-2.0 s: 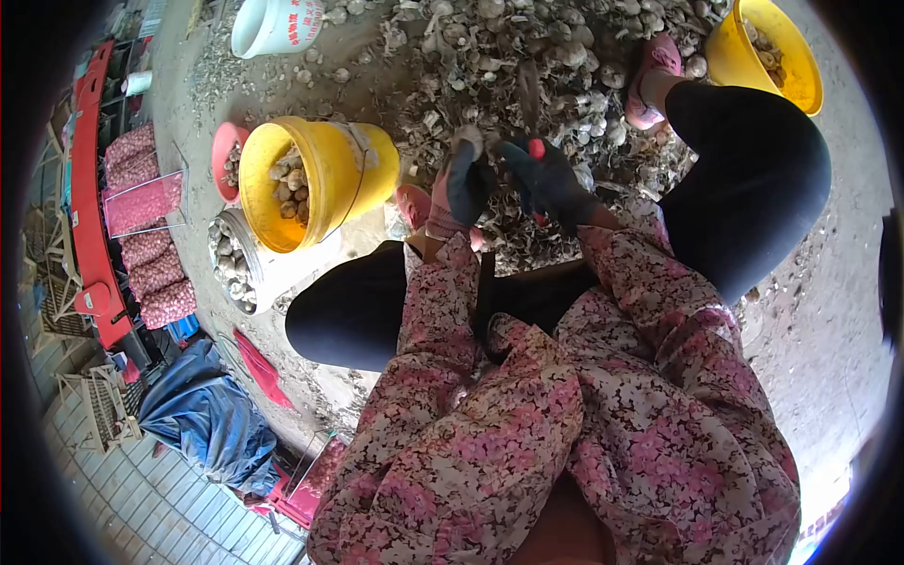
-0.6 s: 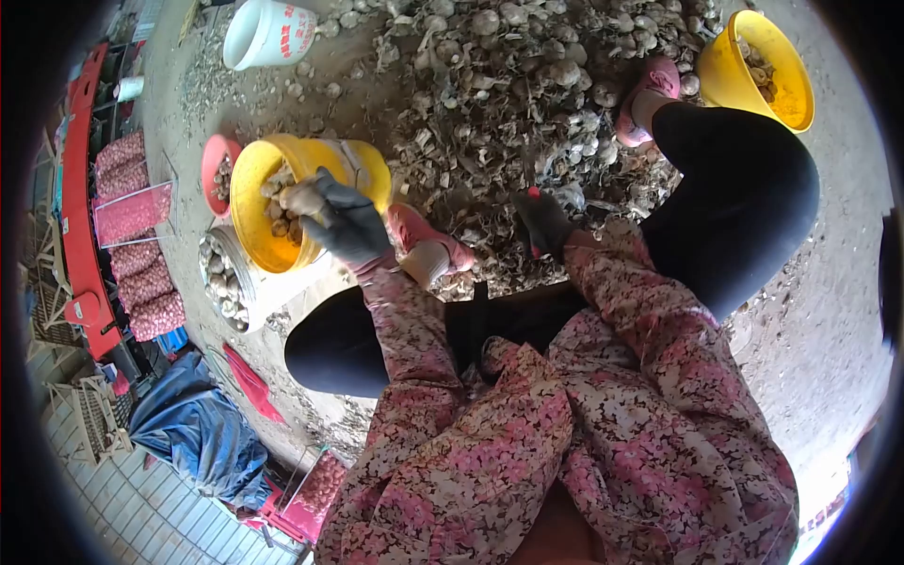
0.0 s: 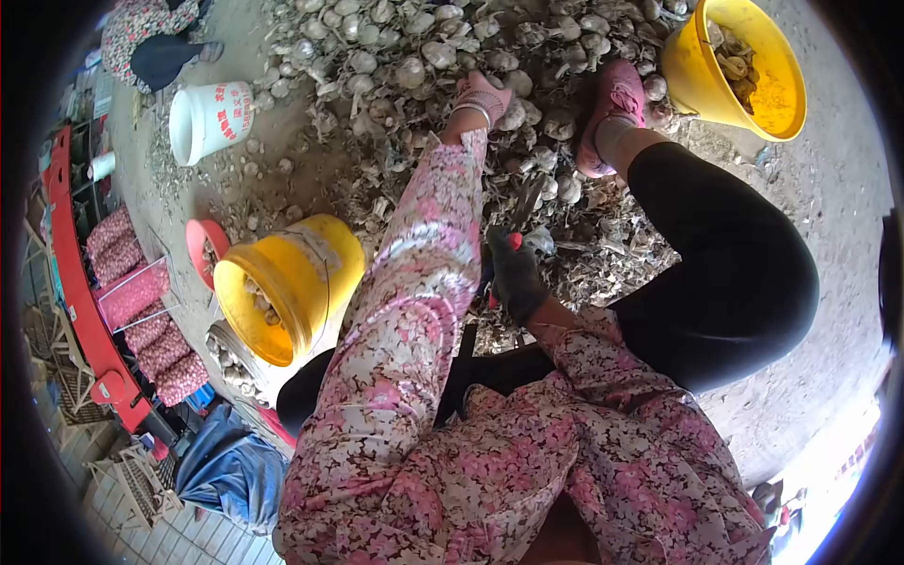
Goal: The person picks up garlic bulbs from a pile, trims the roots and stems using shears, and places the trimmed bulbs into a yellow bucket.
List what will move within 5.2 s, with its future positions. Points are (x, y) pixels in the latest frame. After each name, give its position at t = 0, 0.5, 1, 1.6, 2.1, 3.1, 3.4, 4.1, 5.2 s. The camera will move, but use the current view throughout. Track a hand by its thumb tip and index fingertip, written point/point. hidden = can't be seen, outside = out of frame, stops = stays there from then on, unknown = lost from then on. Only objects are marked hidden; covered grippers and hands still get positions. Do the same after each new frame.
red-handled shears: (516, 236) (498, 227) (455, 275) (485, 245) (463, 289) (516, 242) (488, 233) (461, 271) (471, 261)
garlic bulb: (489, 88) (424, 174) (414, 252) (391, 267) (403, 288) hidden hidden hidden hidden
garlic bulb: hidden hidden hidden hidden hidden (497, 126) (435, 184) (370, 275) (369, 292)
left hand: (503, 85)/(478, 71) (412, 180)/(418, 166) (435, 264)/(398, 239) (396, 279)/(396, 255) (404, 299)/(409, 278) (514, 140)/(476, 117) (447, 192)/(442, 170) (390, 281)/(374, 261) (388, 300)/(365, 274)
right hand: (491, 230)/(491, 239) (482, 241)/(499, 214) (469, 295)/(472, 258) (474, 267)/(485, 261) (450, 314)/(460, 296) (492, 233)/(481, 243) (468, 246)/(482, 245) (446, 292)/(460, 271) (470, 277)/(480, 271)

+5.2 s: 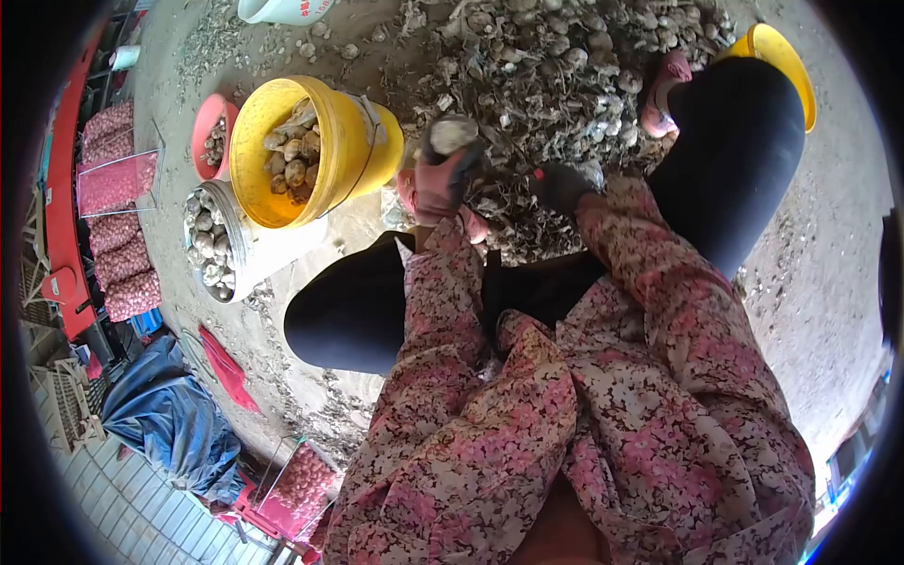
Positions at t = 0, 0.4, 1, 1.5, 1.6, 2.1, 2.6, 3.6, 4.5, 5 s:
red-handled shears: (535, 169) (557, 143) (566, 136) (535, 132) (534, 139) (545, 151) (552, 149) (552, 127) (541, 163) (547, 149)
garlic bulb: hidden hidden (483, 69) (483, 107) (484, 114) (498, 126) (391, 99) hidden hidden hidden
garlic bulb: hidden hidden hidden hidden hidden hidden hidden (469, 41) (493, 148) (475, 126)
left hand: (473, 146)/(454, 118) (460, 74)/(459, 64) (490, 80)/(471, 63) (498, 121)/(466, 89) (497, 130)/(471, 98) (506, 139)/(490, 114) (376, 110)/(380, 86) (478, 47)/(463, 34) (503, 168)/(488, 133) (487, 154)/(482, 127)
right hand: (532, 183)/(539, 185) (534, 144)/(535, 161) (546, 134)/(547, 146) (545, 153)/(557, 129) (540, 163)/(555, 123) (555, 167)/(560, 150) (533, 160)/(537, 174) (530, 126)/(530, 138) (552, 177)/(552, 156) (543, 167)/(551, 158)

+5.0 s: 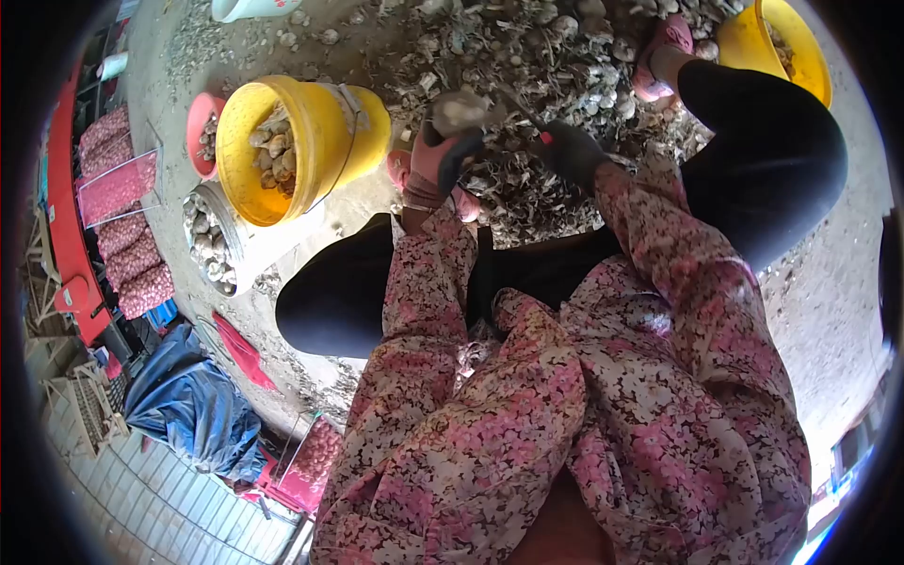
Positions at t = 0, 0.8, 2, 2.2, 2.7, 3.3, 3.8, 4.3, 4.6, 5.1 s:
red-handled shears: (538, 130) (537, 136) (520, 89) (516, 108) (534, 130) (525, 137) (528, 127) (519, 120) (503, 95) (524, 136)
garlic bulb: (458, 113) (369, 109) hidden hidden hidden hidden hidden hidden hidden hidden
garlic bulb: hidden hidden (467, 61) (472, 94) (484, 110) (448, 105) (258, 143) hidden hidden hidden
garlic bulb: hidden hidden hidden hidden hidden hidden hidden (427, 52) (444, 65) (473, 111)
left hand: (470, 142)/(465, 113) (366, 128)/(369, 98) (480, 62)/(464, 39) (490, 108)/(459, 73) (500, 132)/(469, 89) (445, 123)/(450, 104) (397, 62)/(394, 57) (436, 54)/(427, 50) (461, 81)/(442, 56) (481, 130)/(458, 98)
right hand: (534, 150)/(544, 139) (510, 139)/(501, 163) (518, 109)/(541, 80) (516, 131)/(537, 87) (538, 143)/(541, 136) (504, 156)/(509, 159) (504, 129)/(501, 147) (497, 124)/(499, 133) (508, 111)/(521, 76) (532, 159)/(536, 127)

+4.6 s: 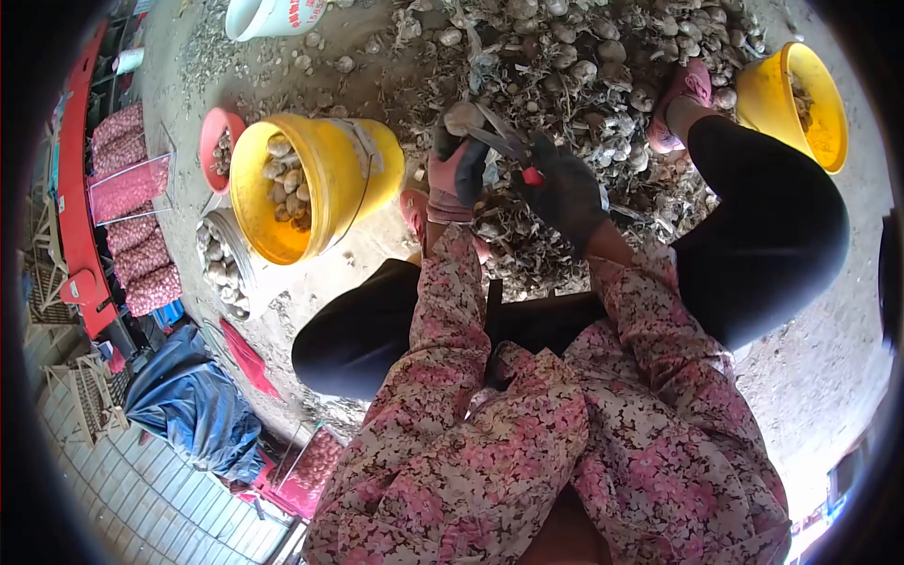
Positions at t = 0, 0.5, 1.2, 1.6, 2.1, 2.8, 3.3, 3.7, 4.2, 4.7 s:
red-handled shears: (520, 157) (538, 198) (544, 190) (553, 190) (551, 175) (554, 181) (557, 159) (536, 161) (541, 187) (538, 201)
garlic bulb: (462, 120) (489, 171) (461, 165) (455, 188) hidden hidden hidden hidden hidden hidden
dry garlic stalk: hidden hidden hidden hidden (471, 33) (451, 42) stops
garlic bulb: (451, 37) (451, 37) (451, 37) (451, 37) (451, 37) (466, 55) (477, 68) (482, 132) (494, 168) (473, 155)
left hand: (478, 140)/(461, 110) (496, 191)/(475, 157) (452, 168)/(456, 161) (435, 194)/(446, 180) (464, 64)/(451, 53) (468, 76)/(465, 74) (492, 73)/(468, 57) (507, 154)/(474, 117) (514, 184)/(483, 148) (498, 174)/(502, 157)
right hand: (523, 174)/(538, 137) (544, 221)/(549, 189) (525, 208)/(533, 195) (525, 199)/(524, 217) (527, 175)/(521, 186) (529, 179)/(522, 185) (534, 158)/(533, 165) (546, 183)/(559, 139) (545, 206)/(553, 193) (521, 220)/(526, 200)

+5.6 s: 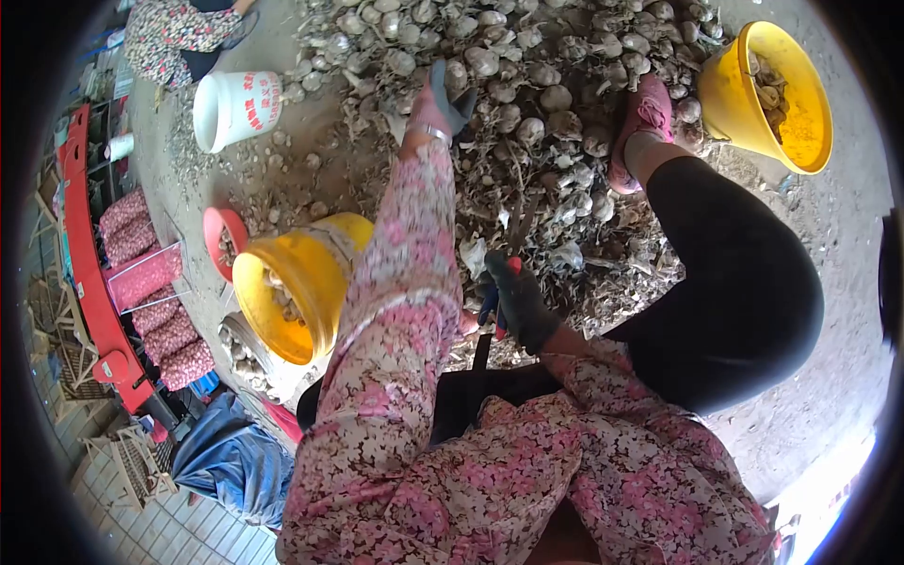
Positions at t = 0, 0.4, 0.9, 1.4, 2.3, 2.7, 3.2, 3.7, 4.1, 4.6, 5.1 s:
red-handled shears: (516, 256) (509, 242) (501, 277) (472, 300) (497, 297) (533, 268) (523, 239) (499, 275) (477, 309) (489, 290) (511, 278)
garlic bulb: (453, 76) (437, 123) (397, 292) (421, 289) (334, 336) hidden hidden hidden hidden hidden hidden
garlic bulb: (482, 62) (482, 62) (482, 62) (482, 62) (482, 62) (482, 62) (472, 67) (447, 238) (420, 260) (461, 254) (423, 250)
left hand: (434, 67)/(446, 73) (428, 127)/(439, 121) (382, 296)/(392, 286) (445, 301)/(405, 279) (340, 347)/(330, 325) (437, 141)/(437, 132) (493, 77)/(468, 60) (437, 268)/(446, 236) (437, 294)/(395, 275) (478, 291)/(428, 258) (437, 312)/(399, 282)
right hand: (491, 257)/(486, 262) (486, 250)/(495, 254) (478, 294)/(486, 301) (488, 318)/(489, 282) (487, 314)/(494, 299) (510, 268)/(506, 285) (501, 248)/(514, 251) (484, 294)/(492, 282) (483, 326)/(487, 295) (493, 311)/(506, 285) (508, 294)/(512, 285)

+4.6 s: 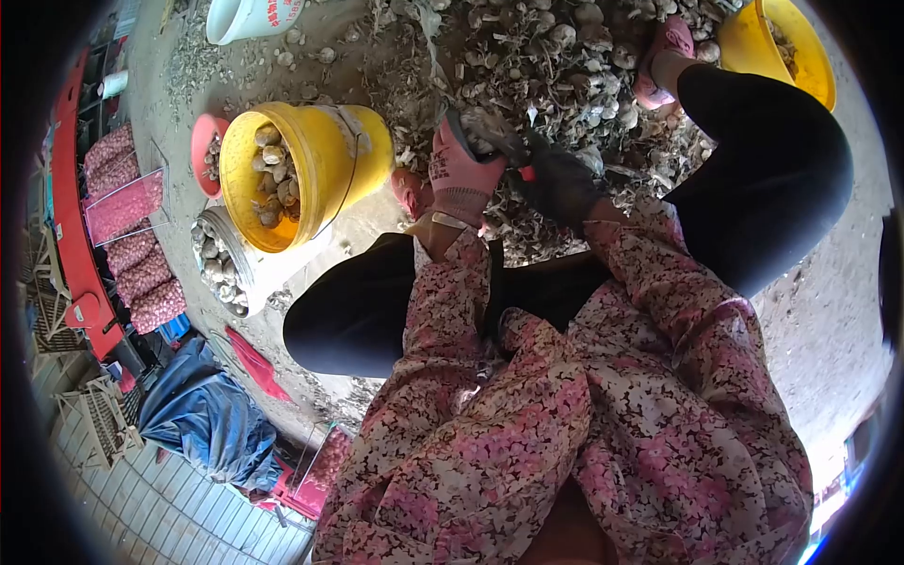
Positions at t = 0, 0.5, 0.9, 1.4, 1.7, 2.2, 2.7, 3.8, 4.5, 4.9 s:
red-handled shears: (516, 155) (534, 160) (578, 146) (584, 125) (544, 120) (508, 154) (519, 161) (522, 172) (547, 145) (553, 155)
garlic bulb: (479, 134) (438, 126) (261, 185) stops
garlic bulb: (562, 37) (562, 37) (562, 37) (561, 33) (502, 55) (458, 124) (467, 133) (416, 138) (449, 142) (278, 206)
left hand: (505, 151)/(454, 110) (462, 155)/(421, 120) (454, 57)/(442, 43) (563, 47)/(558, 24) (511, 65)/(505, 52) (474, 146)/(440, 118) (494, 148)/(452, 114) (428, 152)/(429, 130) (472, 172)/(462, 144) (271, 211)/(278, 184)
right hand: (519, 178)/(535, 154) (530, 175)/(533, 170) (548, 144)/(540, 161) (562, 112)/(558, 119) (532, 130)/(548, 114) (517, 185)/(531, 132) (521, 190)/(533, 150) (505, 190)/(509, 179) (516, 150)/(521, 179) (521, 160)/(524, 179)

